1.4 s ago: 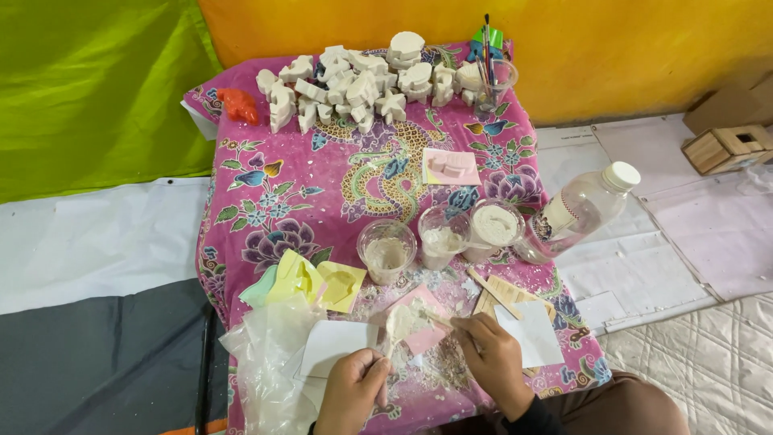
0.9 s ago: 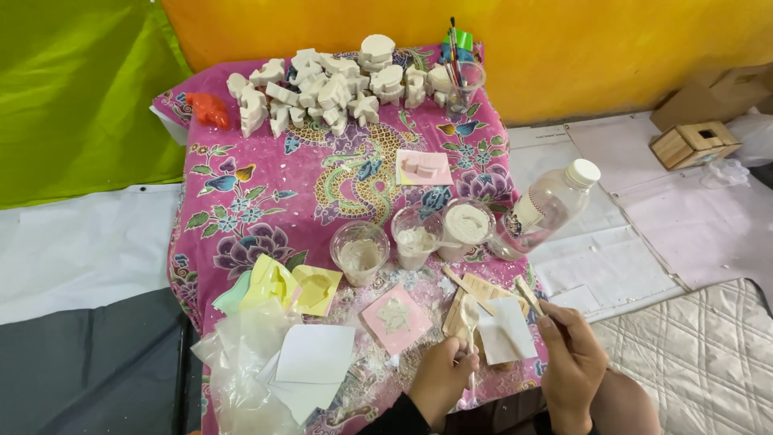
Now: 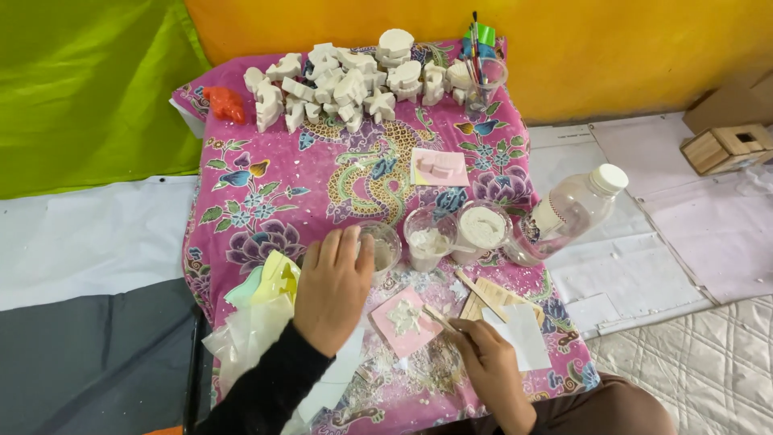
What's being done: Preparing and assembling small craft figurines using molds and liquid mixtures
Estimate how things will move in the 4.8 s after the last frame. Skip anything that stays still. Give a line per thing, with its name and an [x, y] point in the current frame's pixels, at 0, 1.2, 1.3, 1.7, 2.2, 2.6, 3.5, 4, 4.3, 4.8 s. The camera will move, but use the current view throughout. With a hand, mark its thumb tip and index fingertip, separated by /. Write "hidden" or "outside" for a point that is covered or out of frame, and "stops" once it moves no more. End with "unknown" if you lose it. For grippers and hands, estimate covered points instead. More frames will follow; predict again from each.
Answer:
wooden craft stick: [442, 320] [412, 320] [414, 318] [424, 315] [438, 302] [437, 318] [444, 317] [427, 294] [436, 311] [448, 286]
left hand: [364, 258]/[367, 237] [414, 369]/[399, 340] [413, 369]/[399, 340] [413, 368]/[397, 339] [393, 335]/[384, 321] [395, 352]/[380, 330] [388, 339]/[373, 330] [397, 360]/[384, 349] [375, 333]/[364, 321] [380, 324]/[363, 316]
right hand: [455, 335]/[451, 321] [431, 331]/[421, 320] [433, 329]/[424, 318] [441, 327]/[435, 313] [435, 321]/[430, 317] [439, 331]/[443, 315] [440, 333]/[453, 312] [428, 307]/[430, 294] [436, 327]/[438, 314] [439, 305]/[446, 297]

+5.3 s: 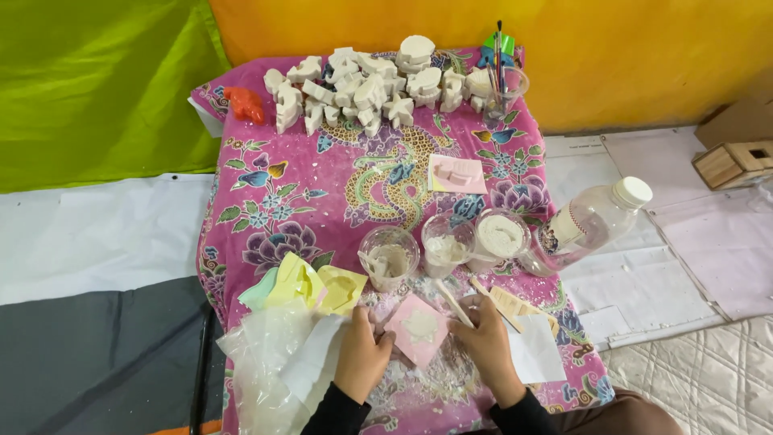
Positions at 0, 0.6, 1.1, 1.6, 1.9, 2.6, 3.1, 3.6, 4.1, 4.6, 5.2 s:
wooden craft stick: [455, 304] [438, 340] [425, 329] [423, 328] [443, 323] [420, 338] [432, 346] [439, 351] [440, 332] [444, 325] [429, 327]
left hand: [391, 335]/[377, 327] [393, 334]/[388, 311] [397, 335]/[392, 312] [395, 337]/[394, 314] [395, 335]/[395, 330] stops
right hand: [449, 321]/[459, 308] [461, 359]/[454, 346] [445, 341]/[437, 333] [445, 339]/[436, 331] [457, 346]/[453, 330] [439, 362]/[433, 343] [455, 365]/[446, 349] [461, 370]/[449, 356] [462, 347]/[454, 335] [460, 343]/[457, 328] [446, 348]/[442, 331]

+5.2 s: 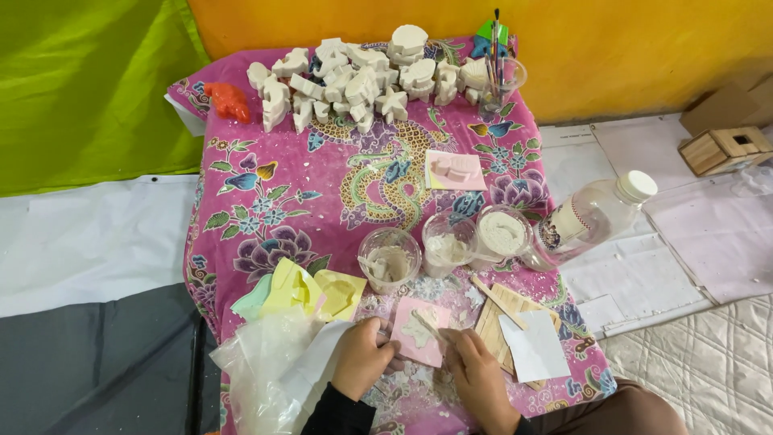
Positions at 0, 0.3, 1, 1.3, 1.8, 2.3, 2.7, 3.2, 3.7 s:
wooden craft stick: [430, 327] [438, 324] [452, 323] [450, 324] [429, 322] [430, 333] [445, 329] [434, 334] [427, 327]
right hand: [449, 348]/[444, 331] [462, 345]/[452, 327] [471, 343]/[464, 330] [469, 342]/[462, 327] [449, 332]/[440, 323] [452, 348]/[443, 335] [466, 343]/[456, 331] [450, 358]/[447, 340] [443, 347]/[438, 329]

